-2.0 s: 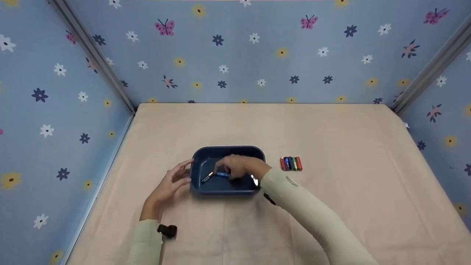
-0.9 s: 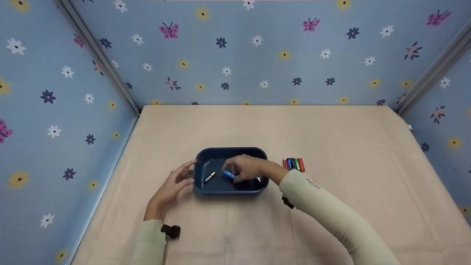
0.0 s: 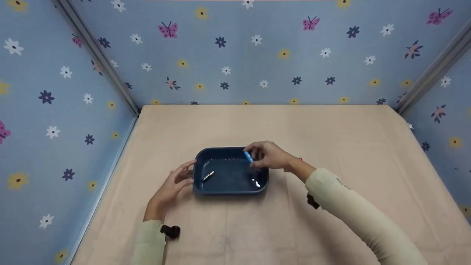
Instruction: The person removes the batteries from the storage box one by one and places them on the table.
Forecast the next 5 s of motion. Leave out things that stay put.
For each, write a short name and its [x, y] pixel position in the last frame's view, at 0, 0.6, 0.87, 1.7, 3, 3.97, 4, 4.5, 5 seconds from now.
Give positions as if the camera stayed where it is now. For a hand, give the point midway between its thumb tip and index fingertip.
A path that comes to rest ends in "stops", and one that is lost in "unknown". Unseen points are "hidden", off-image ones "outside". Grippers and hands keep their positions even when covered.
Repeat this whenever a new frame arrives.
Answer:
light blue battery: [249, 158] [275, 152] [289, 154] [305, 151] [304, 163] stops
right hand: [242, 156] [268, 150] [282, 153] [297, 150] [299, 161] [305, 144] [305, 144] [297, 138] [283, 139]

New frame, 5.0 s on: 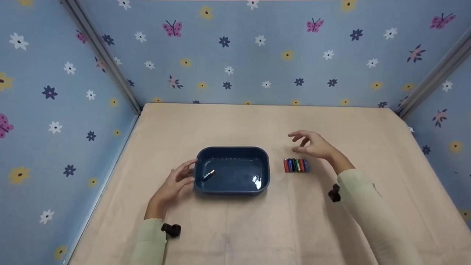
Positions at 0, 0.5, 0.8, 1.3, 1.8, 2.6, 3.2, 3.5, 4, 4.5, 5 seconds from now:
black and gold battery: [209, 174] [209, 174] [209, 174] [209, 174] [209, 174] [209, 174] [209, 174] [210, 178] [210, 187] [210, 189] [213, 190]
right hand: [285, 140] [270, 140] [261, 141] [247, 148] [229, 155] [213, 165] [207, 171] [205, 173] [206, 182] [209, 184] [211, 183]

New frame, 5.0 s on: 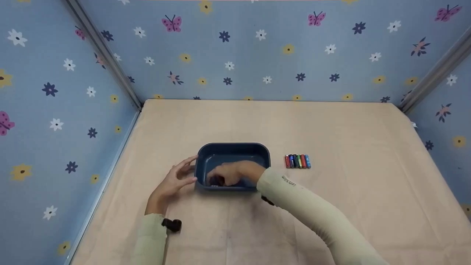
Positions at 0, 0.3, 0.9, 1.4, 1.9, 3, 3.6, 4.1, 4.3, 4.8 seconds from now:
black and gold battery: [214, 185] [215, 186] [217, 185] [225, 185] [225, 184] [232, 177] [241, 162] [258, 152] [266, 150] [290, 148]
right hand: [212, 180] [212, 180] [214, 180] [220, 180] [221, 180] [226, 175] [236, 160] [252, 150] [260, 148] [284, 147]

